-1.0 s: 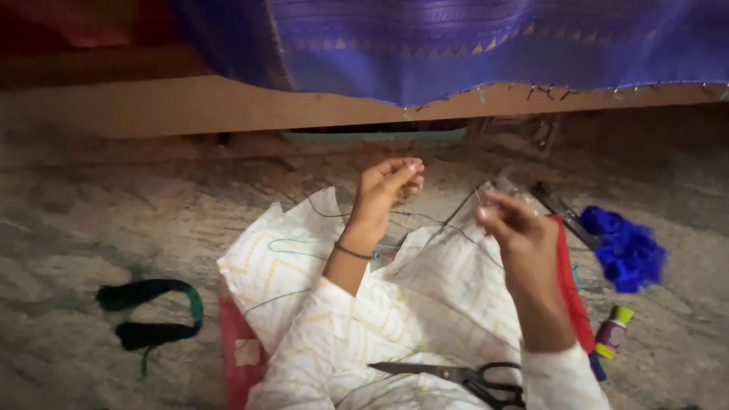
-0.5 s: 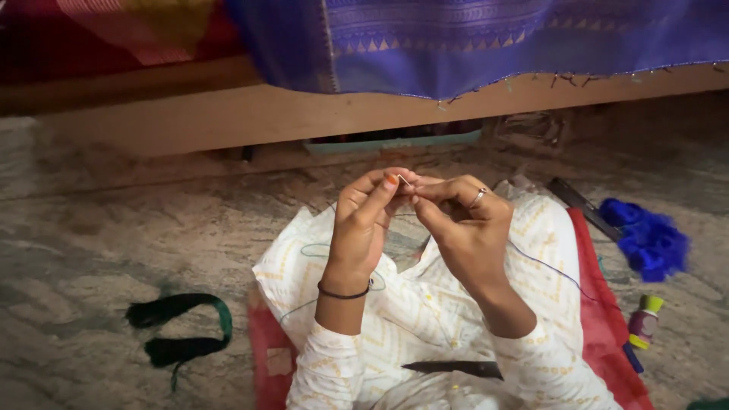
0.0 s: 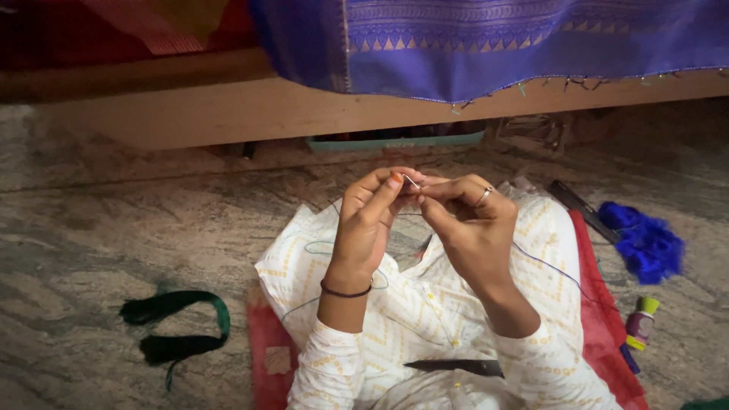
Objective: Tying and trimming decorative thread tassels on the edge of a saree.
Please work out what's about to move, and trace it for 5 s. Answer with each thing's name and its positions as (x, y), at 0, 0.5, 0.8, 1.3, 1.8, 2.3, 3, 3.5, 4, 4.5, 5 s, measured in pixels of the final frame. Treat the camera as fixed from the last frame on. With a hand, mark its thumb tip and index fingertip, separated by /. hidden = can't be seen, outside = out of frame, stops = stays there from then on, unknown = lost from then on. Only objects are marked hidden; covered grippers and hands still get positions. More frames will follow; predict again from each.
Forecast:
sewing needle: (412, 182) (415, 183) (416, 185) (416, 186) (446, 139) (440, 139) (433, 142) (430, 141) (429, 143) hidden hidden
teal green thread strand: (317, 247) (317, 251) (316, 251) (317, 250) (319, 253) (317, 255) (315, 254) (315, 254) (315, 254) (433, 158) (477, 151)
left hand: (393, 178)/(410, 176) (396, 180)/(416, 180) (396, 180)/(414, 180) (400, 181)/(415, 181) (424, 116)/(429, 114) (429, 132)/(432, 129) (423, 133)/(427, 126) (421, 133)/(423, 123) (421, 132)/(424, 123) (415, 127)/(419, 117) (414, 173)/(426, 168)
right hand: (424, 201)/(424, 193) (429, 201)/(428, 194) (428, 202)/(429, 194) (425, 197)/(426, 190) (448, 152)/(450, 143) (443, 148)/(447, 142) (437, 150)/(441, 145) (434, 150)/(439, 145) (432, 150)/(437, 146) (440, 138)/(456, 126) (591, 214)/(593, 222)

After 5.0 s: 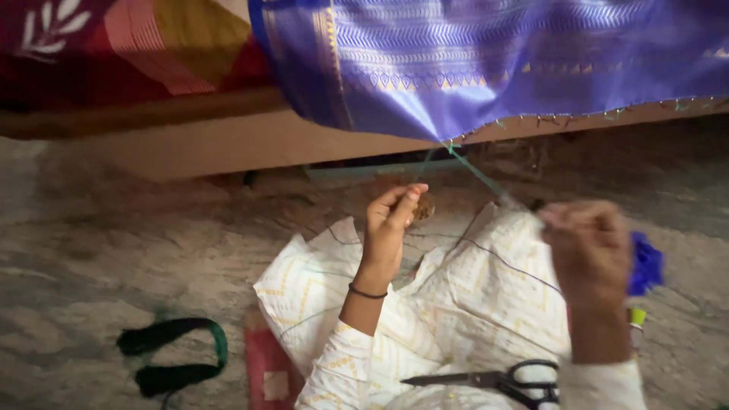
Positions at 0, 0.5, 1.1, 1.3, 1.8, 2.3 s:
sewing needle: hidden hidden hidden (714, 260) (703, 285) (695, 308)
teal green thread strand: (473, 170) (453, 177) (453, 158) (508, 165) (487, 175) (482, 189)
left hand: (414, 192)/(425, 187) (427, 192)/(422, 175) (392, 199)/(400, 194) (406, 182)/(414, 177) (417, 138)/(414, 125) (422, 143)/(426, 142)
right hand: (583, 227)/(585, 235) (692, 322)/(693, 321) (494, 194)/(495, 192) (676, 266)/(683, 279) (716, 340)/(724, 346) (668, 304)/(674, 308)

